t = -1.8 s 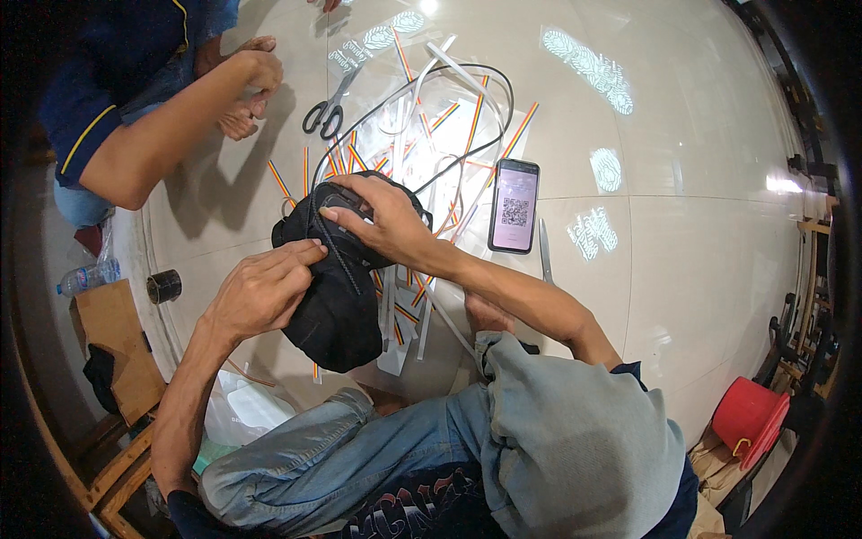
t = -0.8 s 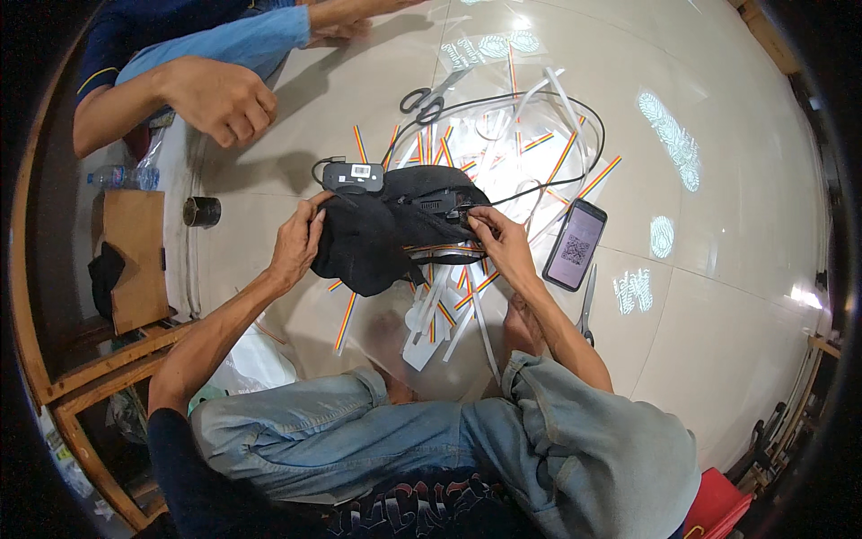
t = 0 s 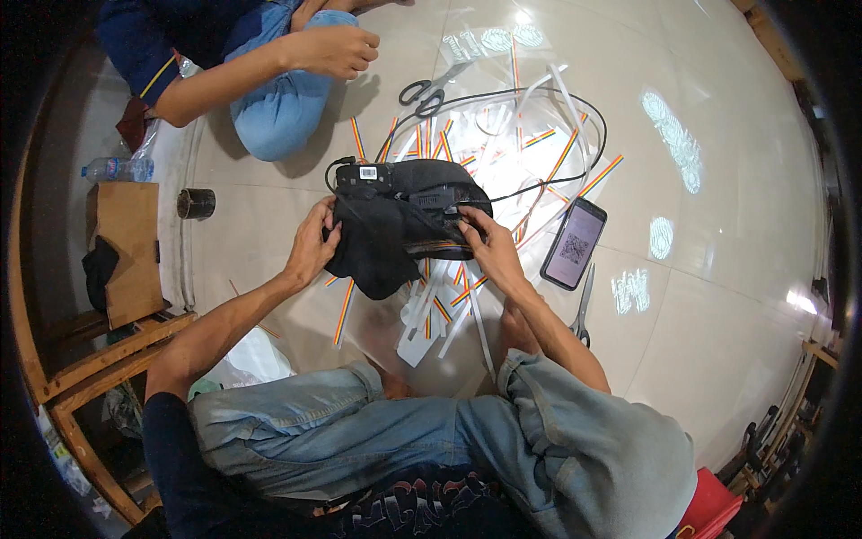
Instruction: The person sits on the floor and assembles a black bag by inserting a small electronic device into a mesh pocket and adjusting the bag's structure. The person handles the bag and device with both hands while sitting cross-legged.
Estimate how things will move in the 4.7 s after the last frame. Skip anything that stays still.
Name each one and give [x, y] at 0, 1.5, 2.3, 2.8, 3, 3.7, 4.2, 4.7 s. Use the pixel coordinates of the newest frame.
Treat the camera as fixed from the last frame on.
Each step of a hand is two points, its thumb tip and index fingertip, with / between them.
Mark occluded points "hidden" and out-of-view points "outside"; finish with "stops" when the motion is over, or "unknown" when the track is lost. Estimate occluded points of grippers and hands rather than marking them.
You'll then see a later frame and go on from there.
left hand: [337, 227]/[333, 206] [363, 237]/[356, 205] [425, 225]/[429, 187] [421, 223]/[429, 197] [426, 223]/[436, 197] [439, 228]/[445, 190] [433, 221]/[443, 187] [427, 216]/[439, 188]
right hand: [464, 225]/[463, 209] [470, 218]/[468, 204] [469, 209]/[464, 204] [471, 208]/[463, 205] [474, 210]/[467, 204] [475, 218]/[471, 210] [495, 223]/[491, 208] [486, 227]/[494, 212]

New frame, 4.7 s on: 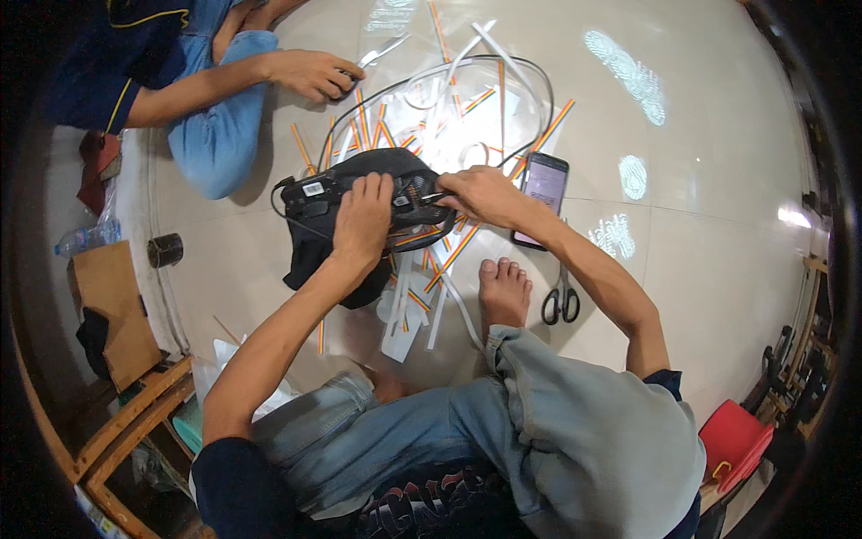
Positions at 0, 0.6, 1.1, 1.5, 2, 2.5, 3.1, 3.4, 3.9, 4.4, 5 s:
left hand: [380, 207]/[386, 177] [378, 207]/[384, 177] [382, 224]/[384, 175] [379, 219]/[387, 176] [380, 219]/[388, 179] [377, 219]/[387, 179] [382, 217]/[388, 177] [385, 216]/[389, 177] [384, 216]/[390, 179] [380, 216]/[387, 177] [389, 239]/[396, 184]
right hand: [441, 205]/[447, 188] [431, 198]/[434, 188] [428, 197]/[425, 188] [426, 199]/[424, 193] [428, 197]/[426, 193] [428, 199]/[423, 193] [441, 194]/[442, 187] [440, 195]/[444, 189] [438, 194]/[444, 187] [454, 192]/[440, 185] [469, 206]/[456, 183]

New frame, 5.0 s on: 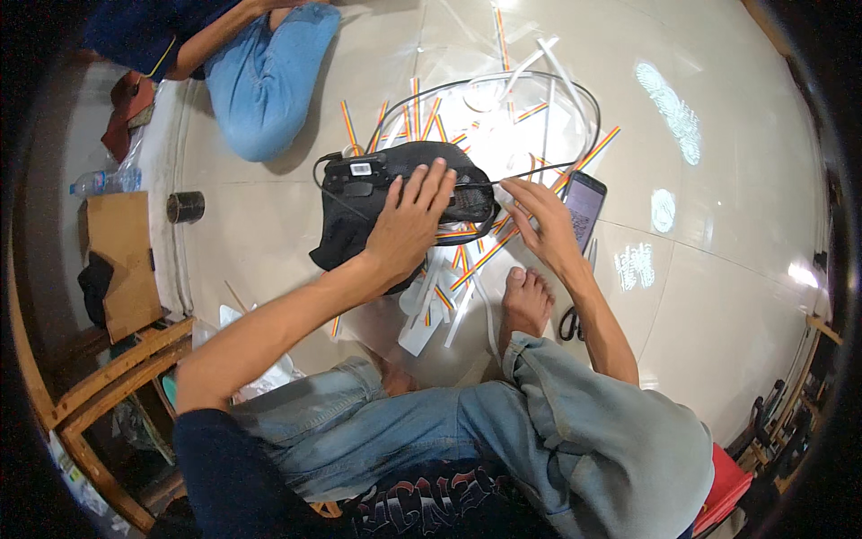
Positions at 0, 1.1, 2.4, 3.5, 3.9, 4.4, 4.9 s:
left hand: [427, 231]/[447, 177] [366, 253]/[363, 211] [420, 233]/[405, 190] stops
right hand: [512, 212]/[504, 188] [463, 224]/[469, 215] [444, 233]/[453, 206] stops

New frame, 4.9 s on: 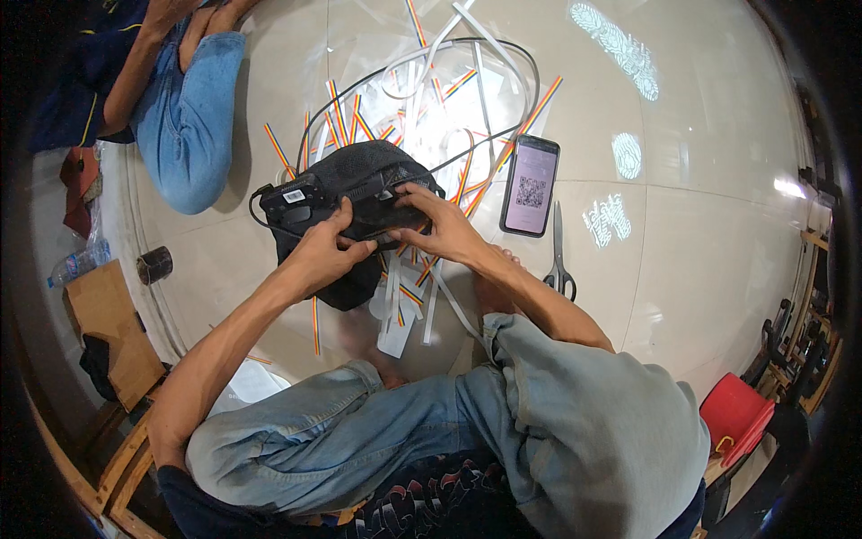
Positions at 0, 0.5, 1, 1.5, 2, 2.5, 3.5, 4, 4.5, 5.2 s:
left hand: [370, 248]/[342, 207] [369, 245]/[342, 199] [369, 245]/[342, 202] [370, 245]/[342, 196] [368, 242]/[343, 195] [367, 242]/[343, 195] [358, 211]/[354, 174] [360, 214]/[345, 175] [362, 221]/[340, 189] [374, 223]/[342, 182]
right hand: [396, 237]/[400, 205] [399, 237]/[403, 207] [393, 239]/[399, 206] [393, 236]/[403, 208] [402, 217]/[406, 201] [405, 190]/[402, 189] [406, 185]/[402, 180] [408, 186]/[403, 179] [410, 200]/[410, 190] [408, 202]/[408, 187]

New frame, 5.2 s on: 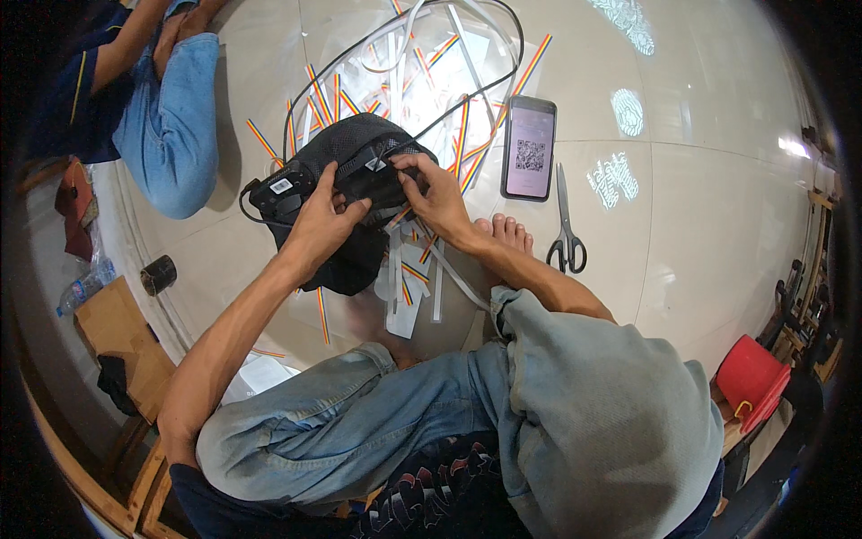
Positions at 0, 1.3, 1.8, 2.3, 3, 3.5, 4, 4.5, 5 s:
left hand: [368, 203]/[332, 165] [378, 208]/[333, 172] [364, 209]/[324, 177] [296, 255]/[307, 244] [328, 278]/[337, 275] [333, 280]/[342, 280] stops
right hand: [402, 177]/[401, 162] [403, 174]/[401, 161] [424, 171]/[420, 156] [471, 242]/[468, 233] [479, 232]/[476, 227] stops

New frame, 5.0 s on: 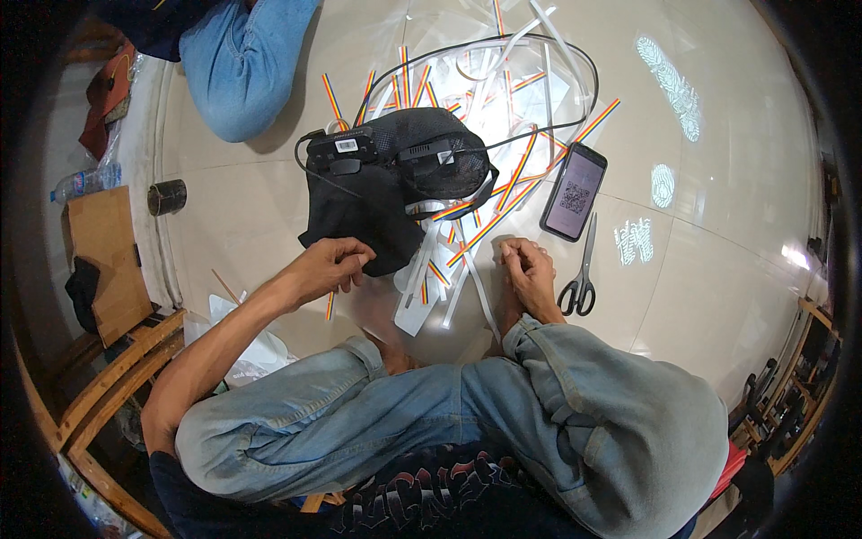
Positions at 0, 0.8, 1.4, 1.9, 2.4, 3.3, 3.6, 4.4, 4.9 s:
right hand: [507, 251]/[503, 249] [505, 251]/[503, 249] [506, 251]/[503, 248] [493, 213]/[483, 202] [433, 211]/[423, 198] [425, 198]/[414, 189] [424, 198]/[414, 190] [430, 205]/[421, 190] [493, 239]/[488, 236]

